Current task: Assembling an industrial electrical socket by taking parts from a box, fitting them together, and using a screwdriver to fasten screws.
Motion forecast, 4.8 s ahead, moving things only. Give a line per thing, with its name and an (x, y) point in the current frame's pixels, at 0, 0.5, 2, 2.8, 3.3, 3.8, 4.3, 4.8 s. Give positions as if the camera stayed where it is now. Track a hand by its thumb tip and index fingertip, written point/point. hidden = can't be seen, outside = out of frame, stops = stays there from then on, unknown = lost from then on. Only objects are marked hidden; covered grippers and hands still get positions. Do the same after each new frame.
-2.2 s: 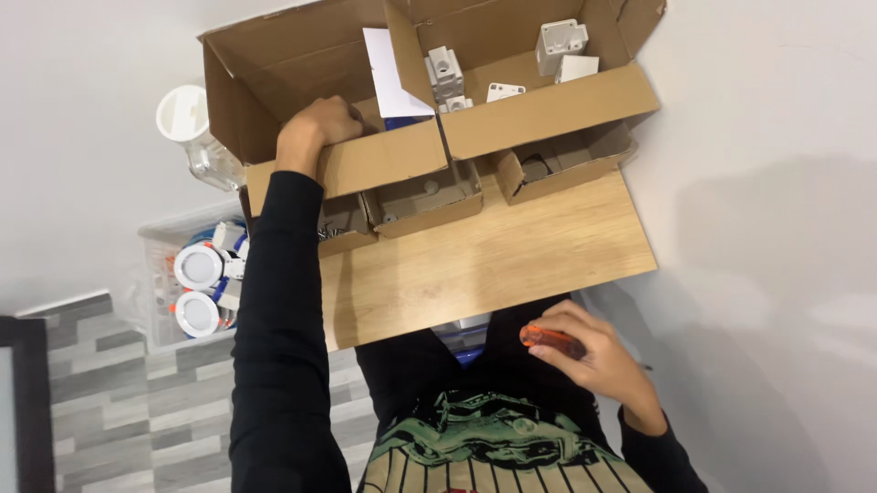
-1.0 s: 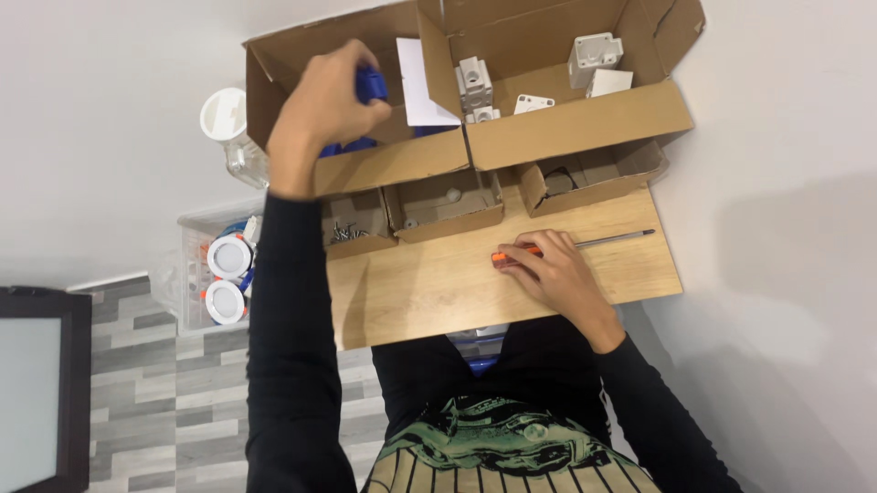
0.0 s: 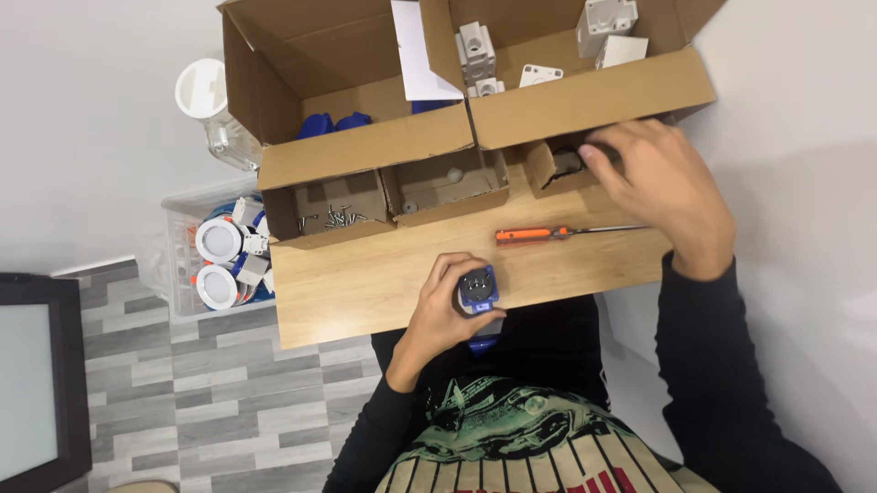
black rubber gasket: (567, 162) (567, 162) (566, 153) (529, 249) (484, 281) (470, 280) (462, 272) (462, 271)
left hand: (506, 317)/(485, 265) (502, 307)/(472, 257) (502, 313)/(472, 257) (483, 302)/(456, 258) (471, 300)/(472, 296) (463, 297)/(468, 299) (456, 284)/(464, 285) (455, 283)/(464, 283)
right hand: (590, 150)/(592, 149) (572, 140)/(583, 122) (590, 145)/(592, 149) (552, 249)/(563, 239) (505, 278)/(510, 261) (493, 275)/(490, 261) (488, 280)/(483, 274) (489, 281)/(484, 278)

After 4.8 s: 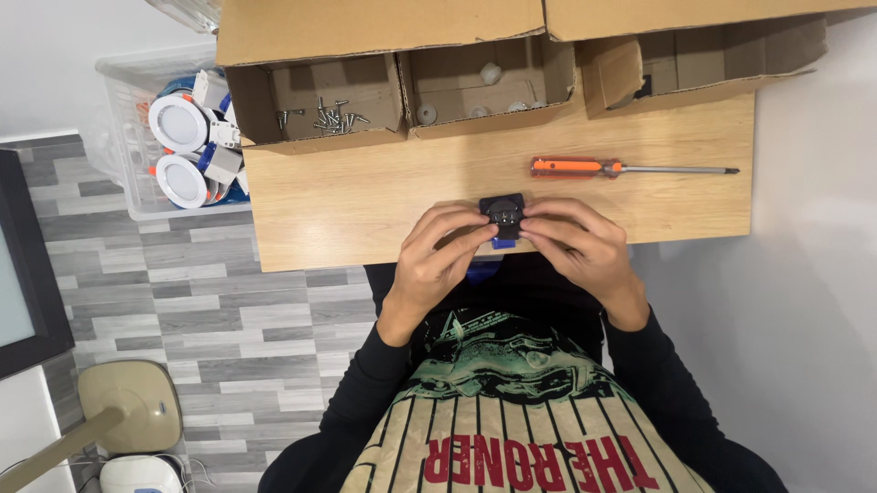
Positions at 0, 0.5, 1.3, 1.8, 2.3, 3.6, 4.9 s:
left hand: (487, 226)/(499, 228) (486, 225)/(501, 228) (490, 232)/(497, 227) (485, 237)/(491, 241) (504, 253)/(479, 242) (498, 251)/(467, 244) (501, 249)/(467, 238)
right hand: (526, 226)/(521, 222) (523, 222)/(520, 219) (519, 225)/(518, 226) (518, 230)/(518, 233) (520, 233)/(513, 232) (516, 238)/(517, 239) (522, 245)/(521, 236)

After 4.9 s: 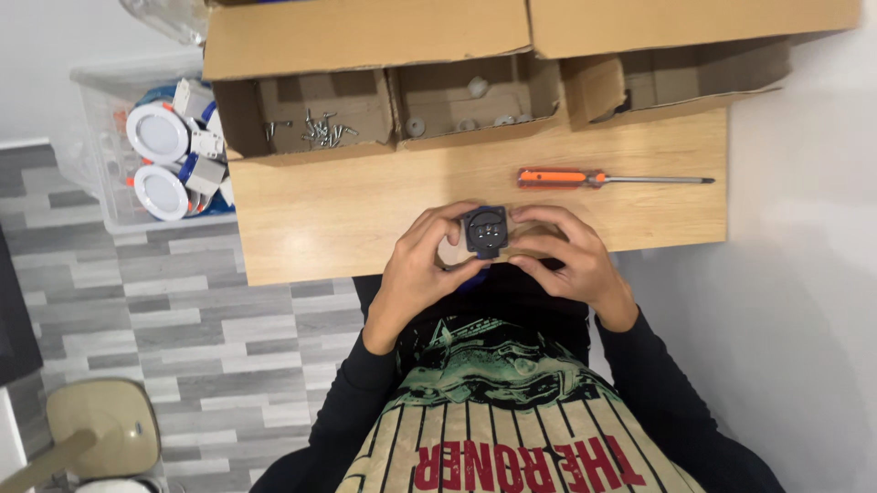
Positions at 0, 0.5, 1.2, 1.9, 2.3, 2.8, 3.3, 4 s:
blue lidded socket with black core: (486, 230) (482, 225) (478, 232) (464, 237) (439, 235) (433, 239) (424, 227) (449, 236)
black rubber gasket: (486, 231) (481, 227) (478, 232) (464, 239) (440, 237) (436, 241) (429, 227) (455, 236)
white plastic socket housing: hidden hidden outside (657, 35) (629, 149) (518, 234) (499, 236) (495, 242)
left hand: (490, 258)/(456, 248) (486, 256)/(446, 245) (487, 262)/(445, 247) (474, 270)/(433, 244) (456, 268)/(421, 206) (460, 271)/(423, 209) (446, 259)/(410, 201) (459, 267)/(433, 211)
right hand: (510, 254)/(509, 245) outside outside unknown

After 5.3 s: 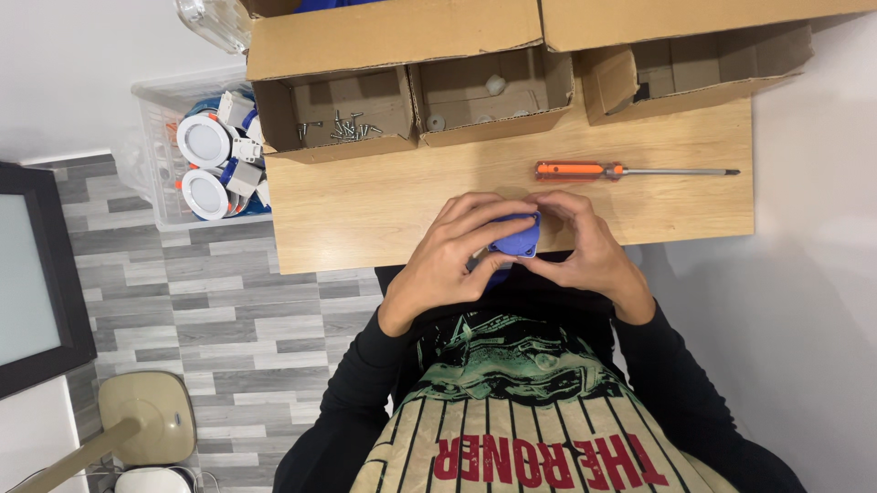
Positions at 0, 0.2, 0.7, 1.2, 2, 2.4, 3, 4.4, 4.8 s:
white plastic socket housing: (518, 251) (518, 251) (519, 251) (519, 251) (513, 249) (509, 248) (506, 241) stops
left hand: (519, 255)/(532, 223) (520, 257)/(533, 224) (517, 257)/(533, 225) (518, 256)/(533, 225) (524, 258)/(535, 221) (522, 260)/(532, 214) (511, 257)/(509, 207) stops
right hand: (518, 259)/(542, 197) (521, 260)/(543, 198) (519, 259)/(541, 199) (521, 258)/(544, 199) (522, 261)/(542, 199) (520, 260)/(540, 199) (517, 274)/(516, 214) (518, 255)/(514, 232) (519, 253)/(513, 238)

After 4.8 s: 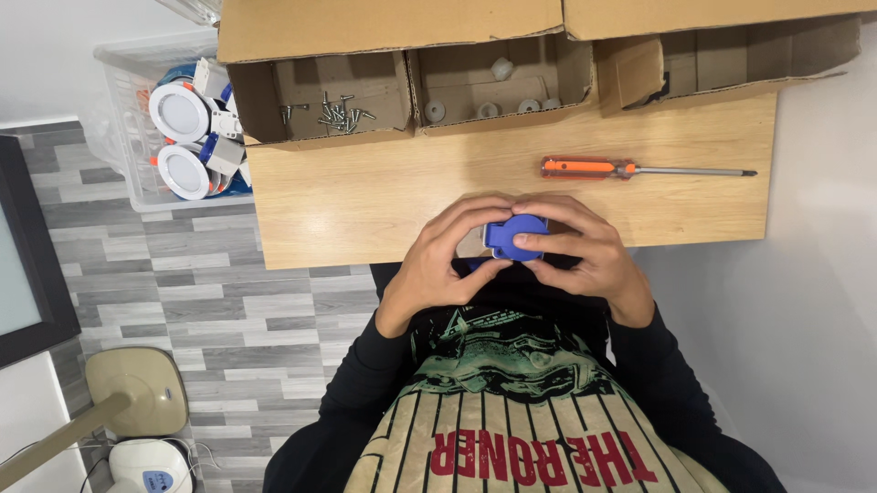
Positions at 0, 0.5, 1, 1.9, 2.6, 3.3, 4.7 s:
left hand: (515, 261)/(517, 212) (505, 252)/(509, 213) (505, 257)/(510, 217) (502, 261)/(511, 215) (499, 233)/(523, 175) (593, 163)/(509, 123) (478, 233)/(491, 199)

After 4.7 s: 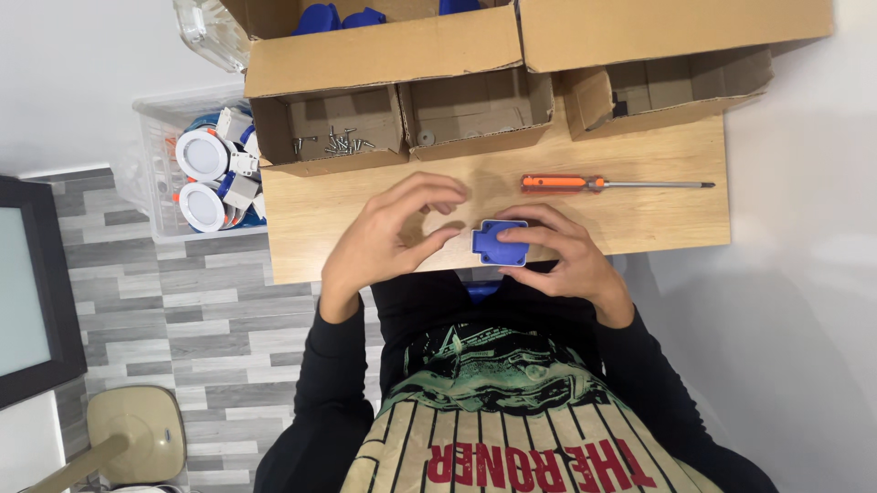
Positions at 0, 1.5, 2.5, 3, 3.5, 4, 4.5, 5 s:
blue lidded socket with black core: (500, 242) (523, 229) stops
left hand: (463, 232)/(472, 200) (483, 249)/(488, 234) (486, 243)/(490, 237) (481, 240)/(493, 247) (478, 246)/(491, 248) (492, 248)/(495, 235) (484, 245)/(499, 253) (490, 249)/(489, 230)
right hand: (500, 268)/(496, 234) (520, 262)/(526, 217) (524, 262)/(530, 215) stops

